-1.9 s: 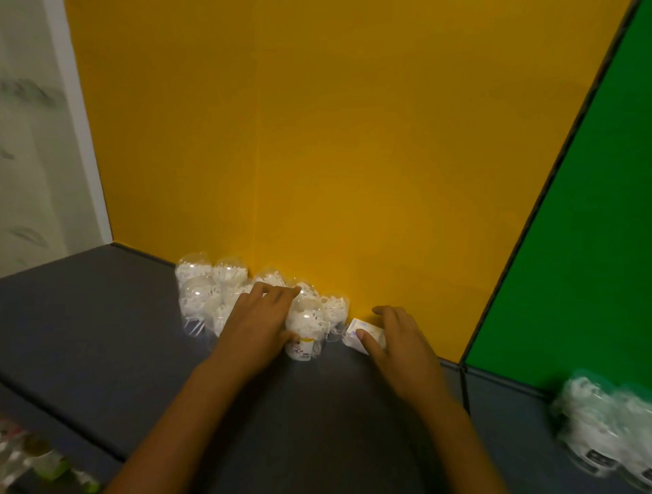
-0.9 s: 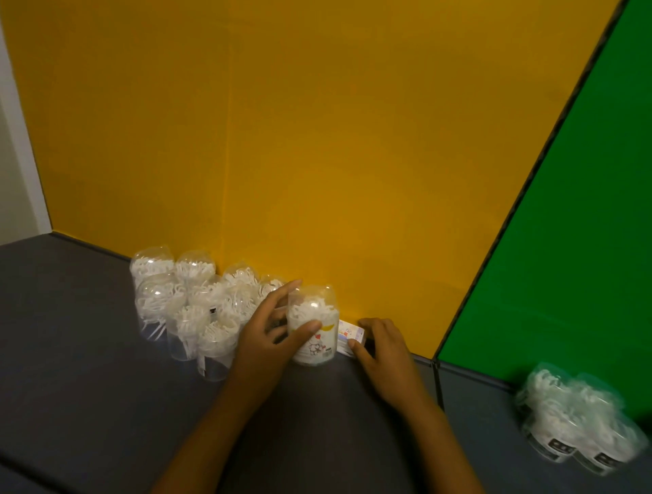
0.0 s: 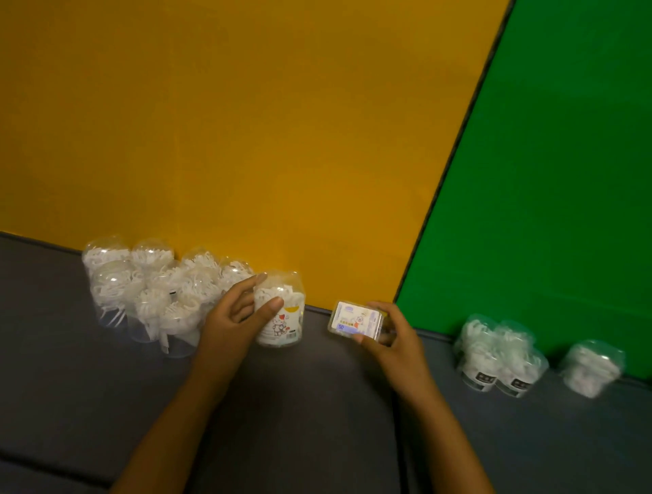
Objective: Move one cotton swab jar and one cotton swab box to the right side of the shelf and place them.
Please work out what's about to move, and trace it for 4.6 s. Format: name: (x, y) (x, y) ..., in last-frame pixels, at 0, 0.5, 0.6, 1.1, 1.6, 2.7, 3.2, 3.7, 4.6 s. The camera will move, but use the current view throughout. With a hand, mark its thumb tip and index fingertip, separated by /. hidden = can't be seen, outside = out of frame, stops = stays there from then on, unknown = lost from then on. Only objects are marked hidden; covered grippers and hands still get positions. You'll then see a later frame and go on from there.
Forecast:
cotton swab jar with heart cartoon label: (279, 310) (397, 411) (440, 452) outside outside (629, 370) (623, 378) (610, 370) (610, 370)
flat clear cotton swab box: (357, 321) (592, 442) outside outside outside outside outside outside outside
left hand: (277, 303)/(267, 272) (419, 423)/(398, 365) (477, 480)/(448, 405) outside outside outside outside outside outside
right hand: (355, 337)/(366, 307) (583, 465)/(621, 423) outside outside outside outside outside outside outside

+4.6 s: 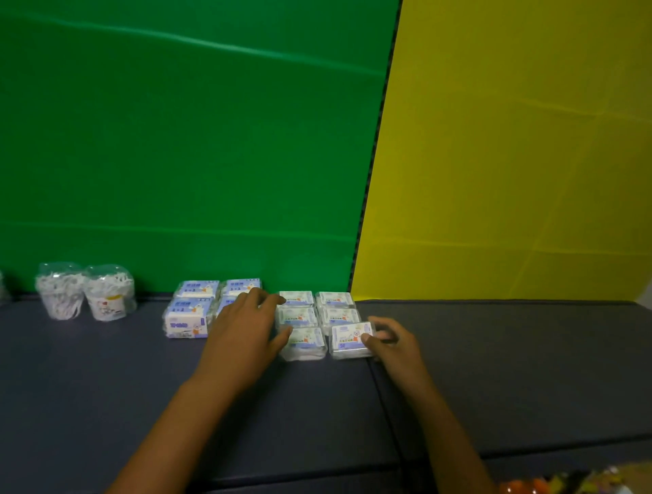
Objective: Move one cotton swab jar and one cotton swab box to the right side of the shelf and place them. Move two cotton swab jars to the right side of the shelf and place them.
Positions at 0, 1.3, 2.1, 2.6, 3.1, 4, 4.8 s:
left hand: (293, 323)/(283, 294) outside unknown
right hand: (364, 336)/(366, 322) outside unknown

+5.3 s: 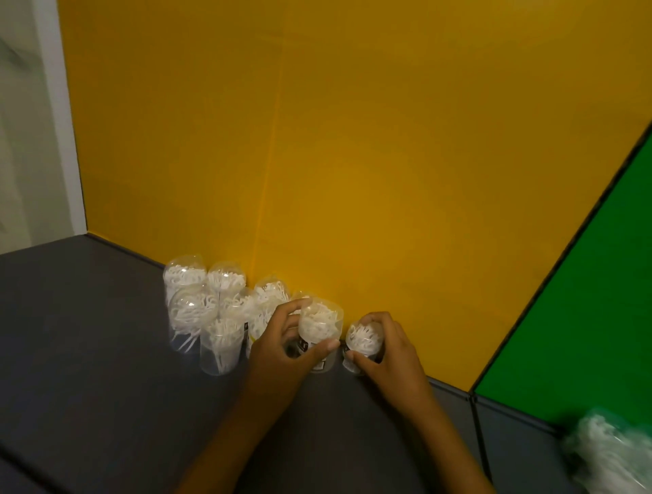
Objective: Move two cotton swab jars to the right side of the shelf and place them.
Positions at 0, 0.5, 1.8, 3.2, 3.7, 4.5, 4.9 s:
cotton swab jar with black label: (320, 334) (331, 333) outside outside stops
cotton swab jar with black label: (364, 344) (409, 359) outside outside outside outside outside
left hand: (338, 343)/(310, 297) (342, 362)/(320, 300) outside outside outside outside outside/(163, 467)
right hand: (346, 352)/(362, 323) (406, 369)/(427, 333) outside outside outside outside outside/(342, 410)

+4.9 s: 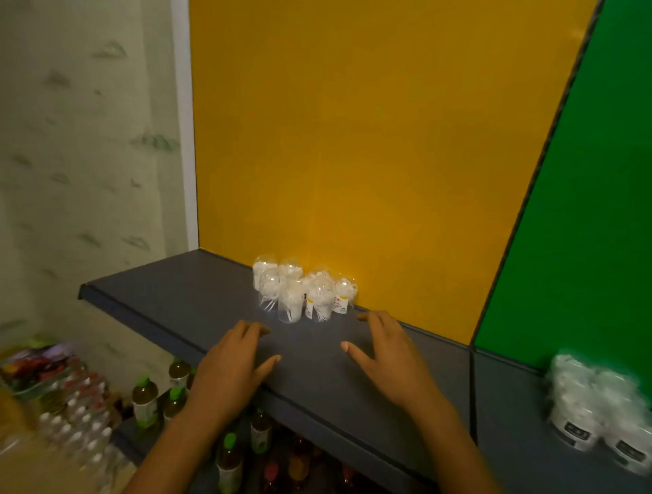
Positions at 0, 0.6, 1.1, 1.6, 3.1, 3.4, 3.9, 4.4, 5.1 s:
cotton swab jar with black label: (291, 303) (291, 303) (294, 298) (274, 286) (365, 324) (483, 403) outside outside outside
cotton swab jar with white and yellow label: (321, 300) (321, 300) (321, 300) (319, 300) (490, 371) outside outside outside outside
left hand: (282, 352)/(273, 324) (291, 299)/(285, 277) (310, 300)/(291, 281) (281, 284)/(278, 263) (359, 303)/(367, 285) (490, 387)/(490, 363) outside outside outside
right hand: (342, 338)/(357, 311) (326, 284)/(334, 267) (324, 275)/(328, 261) (310, 280)/(323, 269) (479, 375)/(515, 342) outside outside outside outside

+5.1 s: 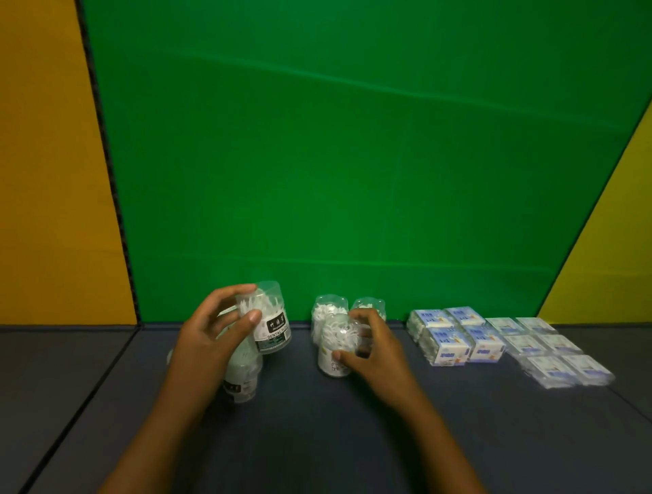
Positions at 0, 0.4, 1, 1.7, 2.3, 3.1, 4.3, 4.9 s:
cotton swab jar with black label: (266, 318) (277, 334) (175, 393) (182, 412) stops
left hand: (259, 314)/(258, 290) (272, 336)/(270, 309) (165, 411)/(163, 374) (166, 437)/(158, 393) outside unknown
right hand: (335, 353)/(348, 315) (340, 358)/(349, 315) (272, 342)/(285, 307) (224, 371)/(247, 340) (130, 396)/(167, 340) outside outside outside

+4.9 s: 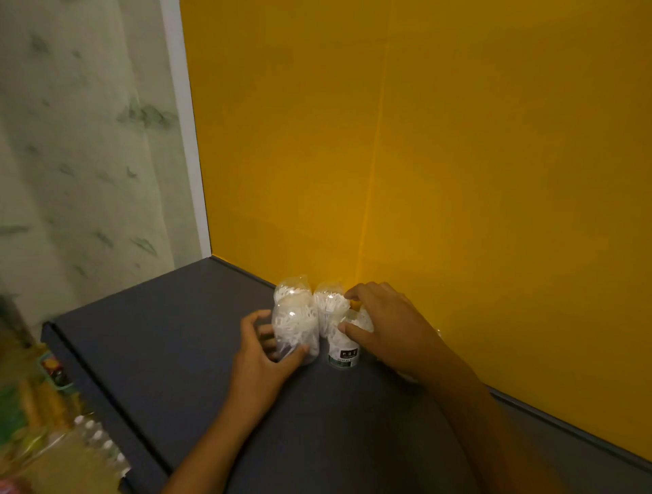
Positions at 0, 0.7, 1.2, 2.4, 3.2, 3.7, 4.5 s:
cotton swab jar with cartoon cat label: (296, 331) (274, 326) (250, 334) hidden hidden hidden hidden
cotton swab jar with black label: (345, 343) (346, 342) (360, 323) hidden hidden hidden hidden
left hand: (308, 349)/(275, 311) (294, 330)/(280, 312) (240, 346)/(260, 329) unknown
right hand: (337, 321)/(343, 291) (336, 345)/(339, 305) (351, 331)/(365, 278) unknown

